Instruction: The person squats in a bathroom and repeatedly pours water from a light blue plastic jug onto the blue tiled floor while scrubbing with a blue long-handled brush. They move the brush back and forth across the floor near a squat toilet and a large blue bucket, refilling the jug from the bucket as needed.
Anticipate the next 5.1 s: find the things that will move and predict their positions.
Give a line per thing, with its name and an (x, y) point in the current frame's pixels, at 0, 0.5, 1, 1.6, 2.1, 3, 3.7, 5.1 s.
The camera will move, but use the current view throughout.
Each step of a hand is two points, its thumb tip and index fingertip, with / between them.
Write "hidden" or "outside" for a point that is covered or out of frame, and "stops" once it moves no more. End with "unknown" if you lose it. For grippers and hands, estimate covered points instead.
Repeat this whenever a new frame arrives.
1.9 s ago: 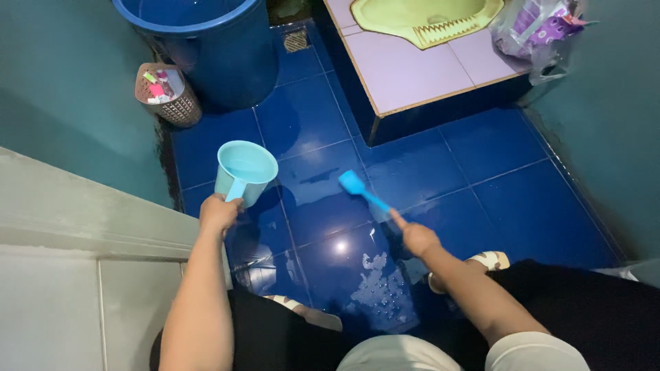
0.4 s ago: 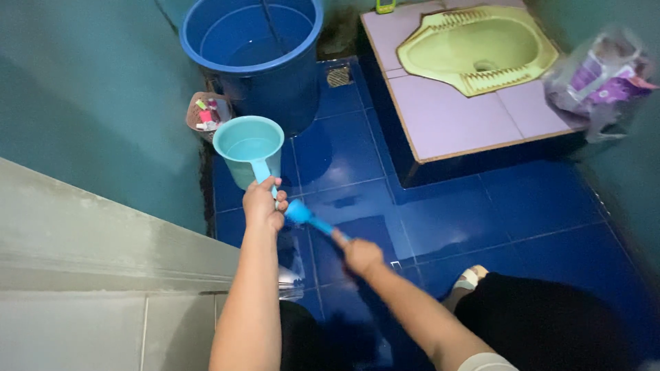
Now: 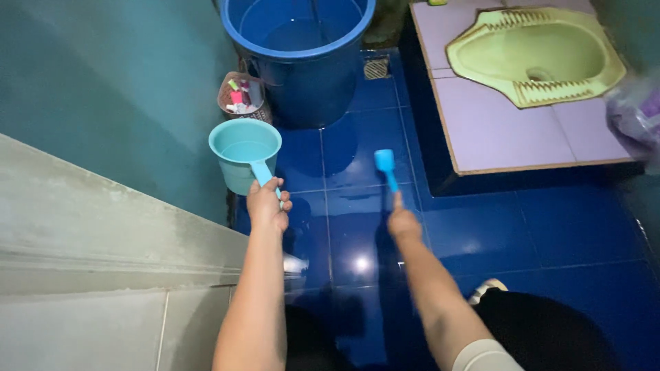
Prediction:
light blue plastic jug: (246, 153) (247, 158) (241, 141) (242, 142) (253, 142) (266, 152) (281, 167) (275, 189)
blue long-handled brush: (390, 174) (334, 165) (293, 181) (328, 154) (329, 165) (391, 162) (354, 197) (336, 183)
left hand: (277, 179)/(270, 177) (275, 185)/(271, 183) (274, 189)/(263, 183) (273, 191)/(262, 181) (274, 196)/(271, 183) (283, 191)/(276, 185) (302, 201)/(296, 196) (291, 218)/(291, 218)
right hand: (398, 217)/(400, 196) (355, 193)/(359, 195) (324, 212)/(310, 195) (344, 190)/(344, 172) (362, 199)/(353, 179) (411, 200)/(408, 179) (392, 209)/(382, 197) (387, 199)/(365, 188)

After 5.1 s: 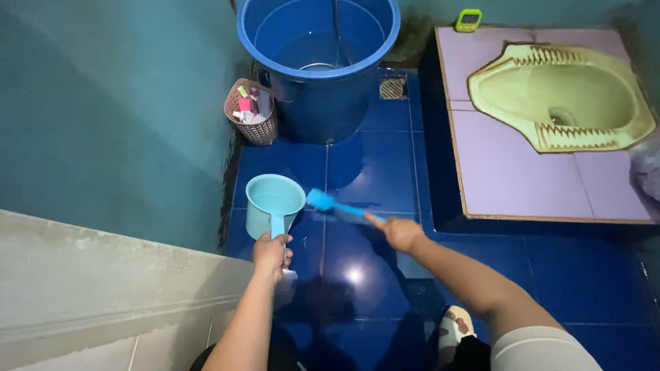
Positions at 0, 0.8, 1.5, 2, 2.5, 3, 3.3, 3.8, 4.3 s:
light blue plastic jug: (274, 204) (283, 190) (305, 184) (304, 173) (293, 172) (266, 178) (258, 174) (279, 158) (275, 193)
blue long-handled brush: (338, 206) (356, 186) (275, 222) (267, 226) (262, 199) (349, 163) (393, 166) (382, 179) (326, 221)
left hand: (287, 237)/(287, 236) (304, 222)/(299, 220) (317, 225)/(310, 218) (318, 223)/(309, 211) (311, 221)/(301, 210) (293, 220)/(284, 214) (289, 228)/(283, 214) (292, 228)/(293, 209) (297, 219)/(293, 217)
right hand: (389, 229)/(368, 214) (397, 216)/(381, 199) (323, 239)/(328, 238) (326, 228)/(326, 231) (330, 208)/(321, 200) (379, 190)/(370, 171) (412, 200)/(405, 180) (418, 214)/(408, 196) (369, 240)/(354, 225)

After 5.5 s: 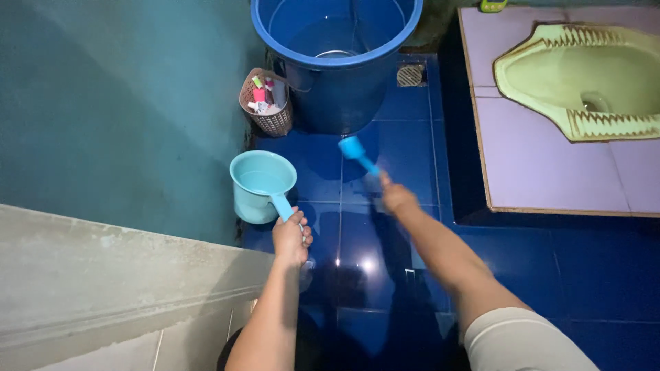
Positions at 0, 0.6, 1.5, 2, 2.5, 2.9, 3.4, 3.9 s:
light blue plastic jug: (263, 185) (262, 186) (270, 182) (271, 183) (270, 183) (269, 185) (257, 186) (254, 170)
blue long-handled brush: (363, 160) (359, 184) (358, 190) (350, 193) (373, 173) (360, 188) (334, 218) (346, 179)
right hand: (387, 183)/(386, 185) (407, 212)/(389, 193) (396, 203)/(390, 188) (397, 210)/(376, 197) (412, 199)/(394, 180) (408, 213)/(385, 198) (385, 231)/(360, 219) (386, 206)/(367, 188)

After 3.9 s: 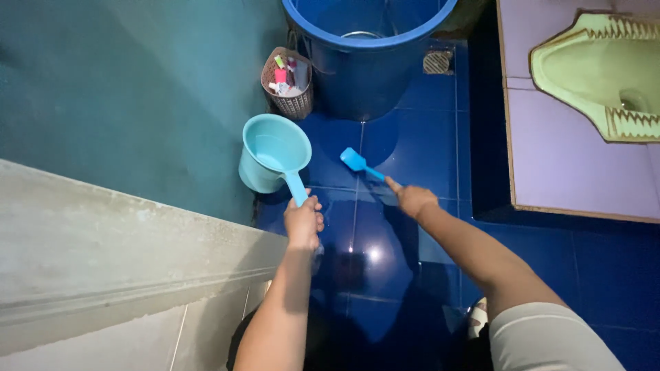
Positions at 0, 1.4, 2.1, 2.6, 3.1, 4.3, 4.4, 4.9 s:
light blue plastic jug: (275, 154) (297, 137) (294, 139) (295, 142) (305, 142) (313, 147) stops
blue long-handled brush: (366, 168) (339, 200) (378, 161) (417, 142) (333, 193) (387, 218) (344, 237) (418, 222)
left hand: (315, 198)/(310, 195) (328, 194)/(324, 188) (326, 195)/(323, 190) (326, 198)/(322, 193) (330, 199)/(327, 194) (335, 202)/(331, 195) stops
right hand: (406, 197)/(387, 179) (377, 214)/(355, 202) (392, 183)/(393, 193) (437, 171)/(431, 152) (368, 208)/(354, 197) (400, 259)/(402, 242) (367, 273)/(362, 250) (424, 267)/(428, 248)

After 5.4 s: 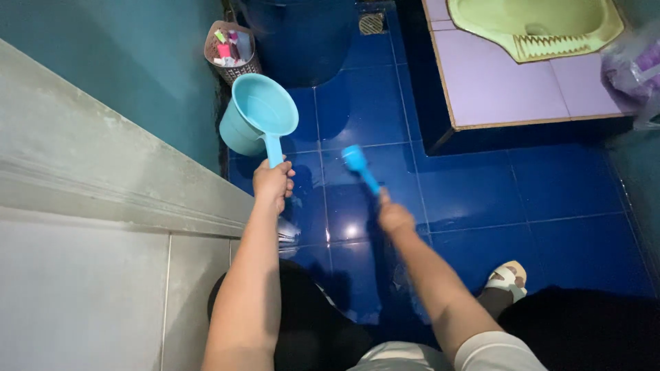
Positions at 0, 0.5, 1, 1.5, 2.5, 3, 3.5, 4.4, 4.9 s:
light blue plastic jug: (259, 114) (265, 117) (274, 114) (269, 116) (271, 125) (274, 124) (279, 123) (315, 112) (344, 109)
blue long-handled brush: (364, 171) (304, 197) (391, 161) (460, 190) (421, 217) (459, 220) (456, 245) (528, 218) (532, 223)
left hand: (289, 165)/(285, 160) (291, 168)/(286, 163) (295, 167)/(291, 162) (289, 167)/(285, 162) (287, 173)/(284, 169) (287, 172)/(283, 167) (292, 171)/(288, 166) (317, 164)/(313, 157) (345, 163)/(341, 158)
right hand: (386, 206)/(385, 191) (331, 218)/(322, 204) (397, 196)/(403, 186) (468, 233)/(474, 214) (456, 262)/(445, 238) (507, 262)/(490, 240) (521, 271)/(502, 259) (519, 257)/(530, 244) (533, 262)/(539, 248)

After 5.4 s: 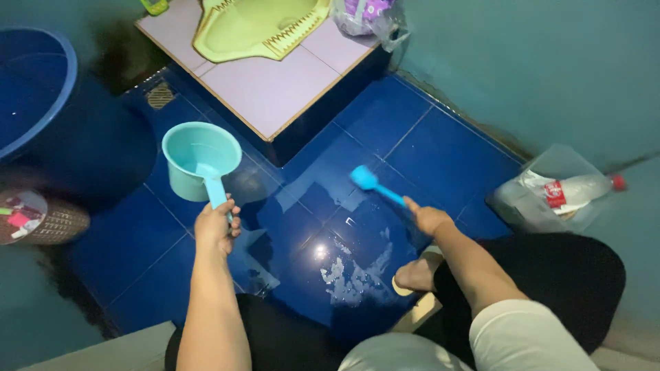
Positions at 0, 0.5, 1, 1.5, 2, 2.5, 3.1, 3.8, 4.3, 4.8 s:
light blue plastic jug: (201, 161) (186, 170) (187, 173) (197, 169) (213, 163) (220, 158) (206, 172) (218, 168) (207, 173) (212, 167)
blue long-handled brush: (378, 188) (357, 224) (359, 217) (330, 223) (401, 151) (394, 171) (426, 168) (359, 150) (364, 130) (344, 144)
left hand: (233, 202)/(229, 198) (219, 206)/(215, 203) (219, 208)/(216, 205) (227, 208)/(223, 206) (234, 209)/(234, 204) (241, 204)/(237, 203) (229, 216)/(225, 215) (241, 215)/(237, 215) (230, 217)/(230, 217) (234, 214)/(233, 212)
right hand: (420, 216)/(407, 198) (406, 232)/(390, 221) (410, 229)/(394, 217) (369, 238)/(359, 223) (415, 182)/(417, 170) (422, 200)/(419, 184) (442, 198)/(444, 183) (386, 174)/(384, 167) (389, 153)/(387, 145) (370, 151)/(376, 161)

